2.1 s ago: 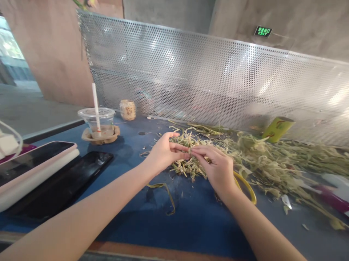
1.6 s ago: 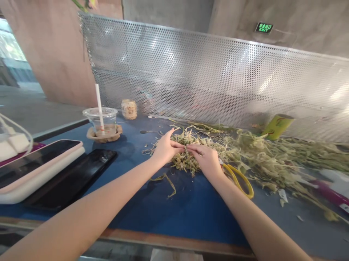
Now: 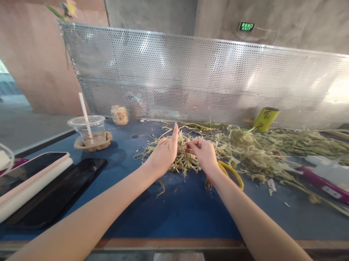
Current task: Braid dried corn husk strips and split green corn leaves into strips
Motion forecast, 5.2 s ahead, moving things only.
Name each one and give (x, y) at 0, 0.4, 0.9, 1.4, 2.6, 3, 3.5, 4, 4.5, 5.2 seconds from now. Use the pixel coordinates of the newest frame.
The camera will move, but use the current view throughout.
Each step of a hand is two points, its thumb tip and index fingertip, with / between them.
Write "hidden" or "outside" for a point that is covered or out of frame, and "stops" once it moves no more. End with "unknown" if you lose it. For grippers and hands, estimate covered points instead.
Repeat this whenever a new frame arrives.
small dried husk sprig with green stem: (184, 148) (185, 147) (183, 148) (179, 151) (177, 154) (179, 159) (179, 163) (180, 162) (181, 162) (183, 160)
left hand: (170, 149)/(178, 125) (172, 148)/(179, 126) (171, 147)/(170, 123) (175, 151)/(164, 123) (174, 153)/(171, 128) (174, 154)/(174, 128) (178, 160)/(172, 124) (177, 158)/(169, 123) (177, 159)/(170, 126) (179, 158)/(159, 119)
right hand: (189, 143)/(189, 144) (190, 143)/(190, 144) (189, 142)/(190, 144) (183, 146)/(183, 147) (181, 152)/(176, 150) (179, 153)/(182, 151) (177, 161)/(176, 159) (178, 158)/(175, 160) (181, 159)/(177, 157) (181, 154)/(179, 151)

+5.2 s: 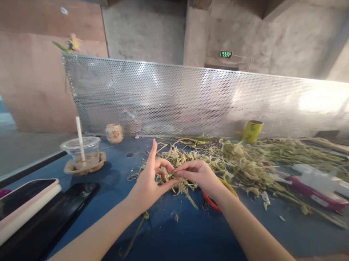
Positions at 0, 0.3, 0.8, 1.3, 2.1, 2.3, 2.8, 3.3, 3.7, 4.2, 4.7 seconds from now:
small dried husk sprig with green stem: (179, 180) (176, 179) (173, 183) (172, 183) (174, 179) (176, 179) (173, 178) (175, 180) (176, 180) (173, 180) (171, 185)
left hand: (175, 178)/(155, 141) (174, 173)/(156, 142) (173, 174)/(159, 149) (175, 174)/(166, 158) (173, 175)/(169, 152) (174, 172)/(163, 149) (173, 170)/(161, 149) (172, 172)/(160, 147) (174, 173)/(159, 148) (173, 176)/(163, 151) (166, 178)/(158, 151)
right hand: (176, 174)/(175, 171) (178, 171)/(176, 173) (181, 175)/(173, 176) (180, 179)/(174, 180) (180, 175)/(177, 177) (181, 173)/(178, 176) (180, 172)/(178, 176) (179, 174)/(176, 177) (179, 175)/(176, 178) (178, 177)/(178, 181) (179, 181)/(180, 186)

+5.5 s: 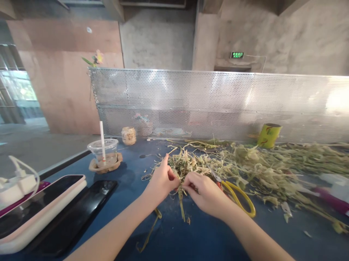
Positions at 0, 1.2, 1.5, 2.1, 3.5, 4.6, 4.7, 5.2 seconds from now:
small dried husk sprig with green stem: (181, 186) (183, 180) (182, 179) (186, 175) (185, 171) (183, 171) (185, 173) (178, 175)
left hand: (178, 179)/(167, 153) (176, 166)/(172, 145) (176, 165)/(173, 146) (185, 174)/(175, 151) (181, 174)/(184, 153) (172, 164)/(162, 139) (176, 169)/(181, 151) (172, 174)/(185, 156)
right hand: (187, 185)/(187, 191) (185, 181)/(181, 171) (184, 182)/(182, 173) (185, 178)/(188, 163) (186, 176)/(190, 162) (186, 177)/(188, 162) (185, 179)/(187, 163) (227, 187)/(228, 185)

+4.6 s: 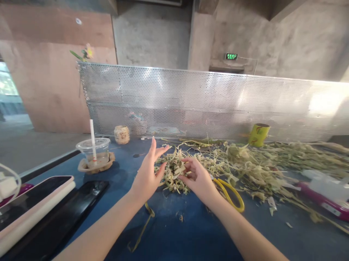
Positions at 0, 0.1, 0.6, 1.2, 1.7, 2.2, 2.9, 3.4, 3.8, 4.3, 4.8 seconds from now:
red and yellow handled scissors: (225, 193) (225, 193) (219, 192) (218, 191) (237, 170) (207, 183) (201, 184) (200, 185) stops
small dried husk sprig with green stem: (177, 170) (178, 172) (171, 175) (168, 175) (171, 171) (171, 178) (172, 178) stops
left hand: (165, 164)/(155, 139) (170, 169)/(174, 151) (166, 174)/(178, 156) (165, 173)/(178, 156) (166, 171)/(176, 150) (167, 170)/(175, 147) (172, 172)/(177, 147) (170, 172)/(174, 145) stops
right hand: (180, 177)/(181, 162) (178, 178)/(180, 162) (219, 185)/(220, 183) (223, 198)/(224, 198) (231, 172)/(250, 162) (208, 189)/(213, 174) (200, 188)/(210, 183) (201, 190)/(212, 187) (197, 194)/(210, 191) (198, 192)/(212, 189) (199, 191)/(210, 189)

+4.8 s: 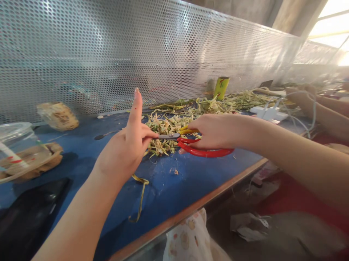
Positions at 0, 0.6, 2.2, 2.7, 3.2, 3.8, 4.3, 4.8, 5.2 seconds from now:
red and yellow handled scissors: (189, 137) (188, 137) (228, 126) (247, 128) (267, 129) (236, 139) (216, 128) (223, 128) (229, 128)
left hand: (154, 136)/(147, 96) (153, 136)/(138, 88) (156, 130)/(150, 101) (233, 115)/(230, 92) (223, 118)/(214, 94) (148, 147)/(146, 111) (147, 168)/(146, 130) (138, 155)/(138, 121) (162, 132)/(155, 108)
right hand: (188, 143)/(196, 139) (183, 147)/(193, 140) (217, 130)/(222, 124) unknown

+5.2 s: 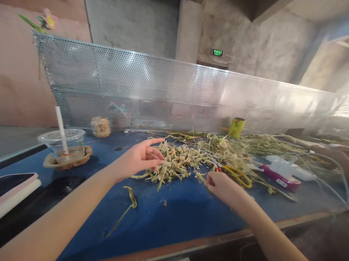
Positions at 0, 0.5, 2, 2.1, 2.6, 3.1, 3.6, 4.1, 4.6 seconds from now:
tuft of pale dried husk strips: (176, 157) (169, 154) (197, 147) (196, 149) (193, 151) (185, 151) (172, 154) (176, 153) (198, 140)
left hand: (162, 162)/(164, 141) (162, 152)/(155, 145) unknown
right hand: (208, 183)/(210, 188) (177, 155)/(180, 152) (196, 157)/(194, 152) (196, 158)/(193, 153) (194, 161)/(191, 156) (185, 156)/(185, 157) (176, 165)/(175, 170) (179, 166)/(178, 167) (197, 143)/(198, 148)

